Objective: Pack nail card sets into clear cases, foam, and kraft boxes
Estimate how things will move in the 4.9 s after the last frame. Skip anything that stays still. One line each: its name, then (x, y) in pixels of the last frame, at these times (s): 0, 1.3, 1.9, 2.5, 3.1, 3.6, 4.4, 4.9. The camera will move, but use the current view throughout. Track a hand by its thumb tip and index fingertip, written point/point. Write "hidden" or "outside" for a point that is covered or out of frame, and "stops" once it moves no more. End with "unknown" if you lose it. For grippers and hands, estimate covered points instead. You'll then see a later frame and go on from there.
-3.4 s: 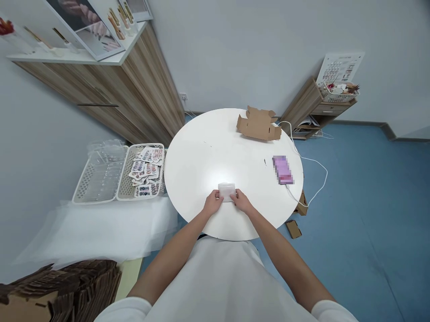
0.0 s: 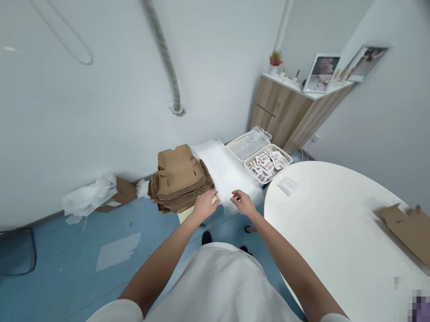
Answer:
kraft cardboard mailer box: (179, 170) (180, 167) (184, 166) (208, 170) (338, 218) (328, 242) (331, 251) (327, 249)
left hand: (219, 201)/(218, 194) (175, 186)/(180, 187) (169, 187)/(176, 186) (196, 195)/(191, 182) (298, 236)/(289, 236) (302, 234)/(301, 232) (303, 259)/(315, 248) (300, 250)/(307, 257)
right hand: (232, 199)/(232, 194) (188, 185)/(190, 185) (205, 165)/(205, 166) (236, 174)/(235, 177) (368, 267)/(372, 269) (388, 310)/(377, 304) (357, 305)/(372, 310) (371, 264)/(376, 265)

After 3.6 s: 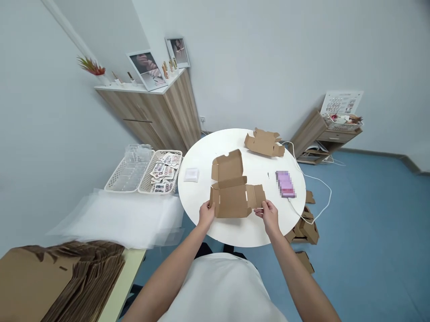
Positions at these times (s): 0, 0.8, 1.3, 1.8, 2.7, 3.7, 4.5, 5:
kraft cardboard mailer box: (232, 191) (238, 193) (239, 192) (237, 192) (232, 198) (230, 202) stops
left hand: (215, 204)/(216, 202) (226, 219)/(227, 204) (224, 214)/(232, 212) (228, 210)/(231, 191) (210, 215)/(201, 197) (212, 208)/(214, 203) (219, 224)/(220, 195) (222, 226)/(221, 197)
right hand: (263, 203)/(260, 204) (261, 211)/(267, 204) (254, 181)/(258, 178) (251, 184)/(250, 183) (239, 218)/(240, 198) (233, 230)/(236, 201) (242, 217)/(252, 202) (247, 214)/(246, 207)

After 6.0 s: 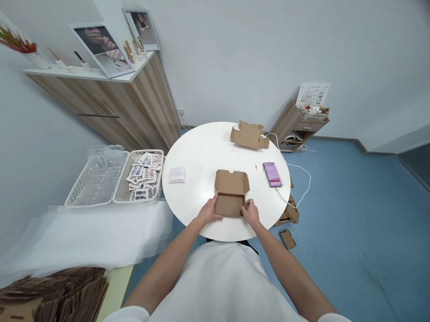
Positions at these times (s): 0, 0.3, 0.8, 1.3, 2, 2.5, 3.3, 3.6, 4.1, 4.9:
white foam-wrapped case: (177, 175) (177, 175) (177, 175) (177, 175) (183, 181) (214, 187) (235, 194) (231, 194) stops
kraft cardboard mailer box: (230, 195) (230, 195) (231, 190) (234, 185) (234, 185) (234, 185) (234, 185) (233, 186) (232, 186) (235, 191)
left hand: (224, 220)/(217, 192) (220, 210)/(214, 200) (223, 203)/(219, 196) (185, 191)/(178, 187) (176, 185)/(176, 180) (206, 192)/(206, 187) (229, 193)/(227, 188) (215, 171)/(217, 177) (211, 175)/(219, 178) (219, 183)/(221, 190)
right hand: (245, 208)/(246, 205) (247, 204)/(248, 202) (250, 196)/(248, 196) (245, 183)/(245, 180) (188, 182)/(189, 181) (220, 191)/(221, 190) (248, 193)/(245, 190) (249, 172)/(245, 176) (253, 183)/(245, 176) (255, 183)/(248, 189)

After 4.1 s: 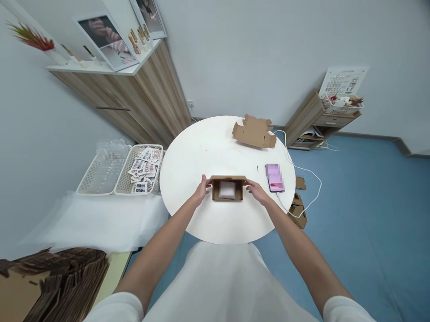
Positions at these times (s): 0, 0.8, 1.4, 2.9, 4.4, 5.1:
kraft cardboard mailer box: (227, 188) (229, 194) (218, 199) (213, 199) (211, 199) (227, 203)
left hand: (203, 175)/(215, 179) (211, 185)/(215, 192) (203, 189)/(208, 189) (201, 198)/(200, 190) (194, 191)/(196, 194) (213, 211)/(211, 204)
right hand: (249, 188)/(243, 179) (250, 189)/(244, 193) (236, 191)/(233, 187) (229, 197)/(228, 194) (228, 202)/(228, 194) (239, 216)/(242, 212)

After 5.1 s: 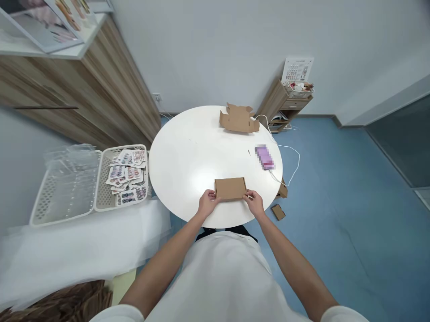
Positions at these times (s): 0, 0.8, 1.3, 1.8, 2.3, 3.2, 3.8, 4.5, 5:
kraft cardboard mailer box: (230, 189) (257, 190) (318, 193) (316, 178) hidden hidden hidden hidden hidden
nail card with pink nails: hidden hidden hidden hidden hidden hidden hidden (139, 160) (128, 166)
left hand: (220, 199)/(215, 193) (247, 196)/(241, 183) (310, 201)/(302, 187) (312, 194)/(306, 184) (277, 198)/(273, 190) (160, 231)/(157, 225) (134, 188)/(133, 183) (134, 164)/(134, 162) (123, 174)/(116, 169)
right hand: (244, 197)/(245, 193) (269, 195)/(269, 187) (324, 202)/(326, 200) (319, 200)/(318, 194) (289, 199)/(286, 194) (180, 208)/(178, 208) (150, 179)/(146, 176) (144, 158)/(139, 153) (136, 166)/(137, 159)

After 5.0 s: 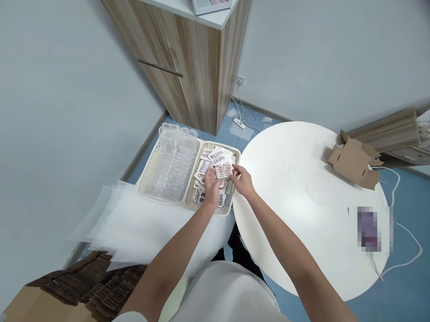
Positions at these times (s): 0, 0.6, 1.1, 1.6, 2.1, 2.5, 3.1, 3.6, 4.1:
nail card with pink nails: (224, 171) (272, 228) (356, 284) (346, 278) (318, 262) (269, 230) (255, 224) (250, 212) (249, 209)
left hand: (220, 180)/(212, 168) (265, 232)/(257, 216) (348, 290)/(338, 286) (341, 290)/(335, 286) (312, 273)/(305, 253) (262, 239)/(260, 224) (249, 235)/(247, 218) (246, 222)/(244, 204) (244, 220)/(241, 203)
right hand: (232, 175)/(233, 165) (286, 235)/(281, 219) (380, 287)/(366, 267) (357, 299)/(351, 265) (328, 281)/(325, 251) (273, 245)/(276, 224) (263, 241)/(264, 225) (258, 227)/(259, 213) (259, 224)/(260, 211)

